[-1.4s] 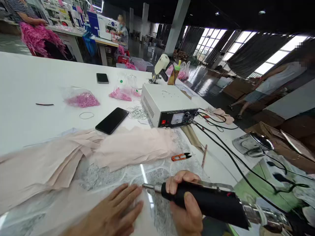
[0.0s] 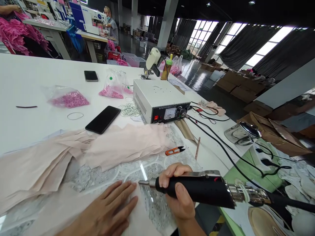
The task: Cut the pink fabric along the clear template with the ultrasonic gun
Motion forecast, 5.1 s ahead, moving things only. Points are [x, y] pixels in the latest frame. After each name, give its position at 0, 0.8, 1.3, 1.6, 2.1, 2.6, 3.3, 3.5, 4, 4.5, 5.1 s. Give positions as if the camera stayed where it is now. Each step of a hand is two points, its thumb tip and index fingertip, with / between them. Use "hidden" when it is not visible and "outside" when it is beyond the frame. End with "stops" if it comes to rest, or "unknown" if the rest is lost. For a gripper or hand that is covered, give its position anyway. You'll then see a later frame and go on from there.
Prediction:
black ultrasonic gun: [201, 190] [208, 199] [223, 212] [223, 214] [225, 217] outside outside outside outside outside outside
pale pink fabric panel: [84, 210] [85, 212] [89, 211] [90, 212] [93, 209] [97, 214] [98, 218] [96, 219] [90, 219] [89, 222] [90, 219]
left hand: [125, 212]/[142, 197] [125, 212]/[143, 200] [123, 211]/[145, 204] [124, 210]/[145, 204] [124, 210]/[145, 204] [128, 225]/[145, 213] outside/[150, 219] outside/[150, 221] outside/[150, 227] outside/[149, 227] [131, 234]/[146, 216]
right hand: [180, 182]/[177, 179] [185, 192]/[181, 186] [201, 206]/[193, 197] [197, 207]/[189, 198] [200, 213]/[193, 200] outside/[216, 235] outside outside outside/[210, 228] outside/[201, 219] outside/[210, 222]

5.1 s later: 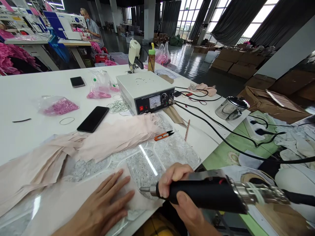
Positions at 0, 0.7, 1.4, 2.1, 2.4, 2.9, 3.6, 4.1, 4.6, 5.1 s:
black ultrasonic gun: [208, 194] [221, 211] [221, 214] [195, 192] [191, 192] [200, 194] [242, 218] [244, 216] [245, 218] [244, 215]
pale pink fabric panel: [84, 199] [88, 196] [87, 198] [78, 204] [79, 203] [80, 200] [87, 202] [97, 206] [103, 206] [94, 207]
left hand: [123, 207]/[136, 193] [125, 208]/[137, 191] [132, 215]/[141, 197] [132, 216]/[142, 198] [132, 217]/[141, 197] [133, 216]/[142, 197] [129, 214]/[140, 195] [132, 219]/[143, 200] [150, 221]/[153, 197] [152, 225]/[154, 196]
right hand: [181, 194]/[175, 182] [194, 208]/[187, 196] [189, 215]/[183, 200] [165, 195]/[164, 181] [160, 193]/[161, 181] [174, 193]/[171, 183] [214, 209]/[204, 199] [214, 211]/[205, 197] [213, 211]/[205, 199] [215, 209]/[205, 199]

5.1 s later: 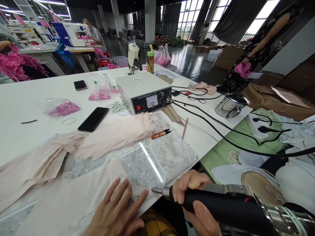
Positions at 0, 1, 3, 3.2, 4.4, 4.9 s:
black ultrasonic gun: [226, 206] [199, 203] hidden hidden [228, 190] [215, 177]
pale pink fabric panel: [81, 194] [84, 196] [65, 191] stops
pale pink fabric piece: hidden hidden [108, 140] [112, 136] [108, 188] [103, 181]
left hand: [145, 220]/[148, 192] [147, 221]/[147, 195] [73, 169]/[75, 165] [111, 148]/[111, 142] [110, 196]/[113, 196] [115, 196]/[129, 183]
right hand: [199, 201]/[191, 192] [171, 199]/[171, 192] unknown

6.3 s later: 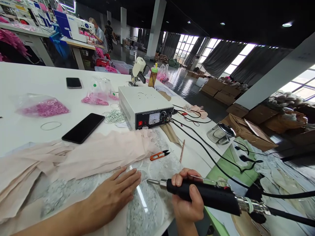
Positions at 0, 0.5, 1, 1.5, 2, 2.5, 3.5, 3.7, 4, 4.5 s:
black ultrasonic gun: [209, 195] [204, 192] [205, 193] [206, 192] [203, 189] [202, 188] [195, 182] [195, 184] [188, 184] [192, 187]
pale pink fabric piece: [106, 206] [105, 202] [108, 200] [108, 199] [106, 200] [106, 201] [105, 200] [105, 202] [104, 203] [104, 204]
left hand: [131, 189]/[143, 182] [126, 192]/[143, 187] [123, 191]/[141, 187] [122, 192]/[141, 188] [120, 191]/[141, 188] [121, 191]/[140, 189] [121, 193]/[137, 191] stops
right hand: [193, 185]/[189, 175] [191, 183]/[185, 173] [191, 185]/[186, 174] [191, 183]/[186, 174] [188, 182]/[183, 174] [183, 178]/[181, 176] [178, 173]/[176, 171] [177, 175]/[174, 173] [172, 177]/[169, 174] [174, 180]/[171, 176]

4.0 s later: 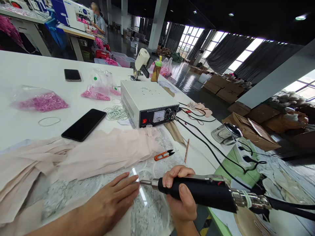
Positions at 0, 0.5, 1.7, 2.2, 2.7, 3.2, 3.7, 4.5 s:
black ultrasonic gun: [202, 193] [207, 197] [215, 201] [219, 203] [246, 217] [264, 231] [264, 232] outside
pale pink fabric piece: [108, 210] [109, 210] [97, 232] [100, 231] [107, 219] [105, 218] [107, 217] [104, 222]
left hand: [127, 195]/[143, 195] [127, 196]/[143, 194] [110, 233]/[131, 220] outside outside/[123, 230] outside/[134, 218] outside/[139, 214] outside/[142, 214]
right hand: [183, 184]/[179, 179] [186, 187]/[181, 182] [190, 188]/[187, 181] [195, 192]/[190, 184] [212, 205]/[207, 197] [228, 223]/[217, 208] [232, 228]/[221, 212] [245, 235]/[226, 218]

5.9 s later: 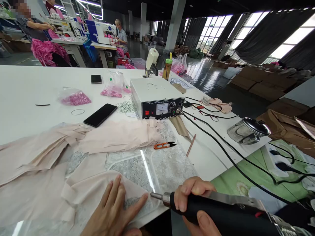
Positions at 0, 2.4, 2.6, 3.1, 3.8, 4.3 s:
black ultrasonic gun: hidden hidden [173, 188] [166, 184] [160, 180] [199, 214]
pale pink fabric piece: [98, 187] [96, 189] [96, 188] [96, 188] [97, 189] [106, 195]
left hand: [137, 226]/[149, 195] [142, 229]/[146, 196] [141, 227]/[145, 196] [136, 207]/[147, 195] [137, 210]/[147, 195] [107, 184]/[118, 171]

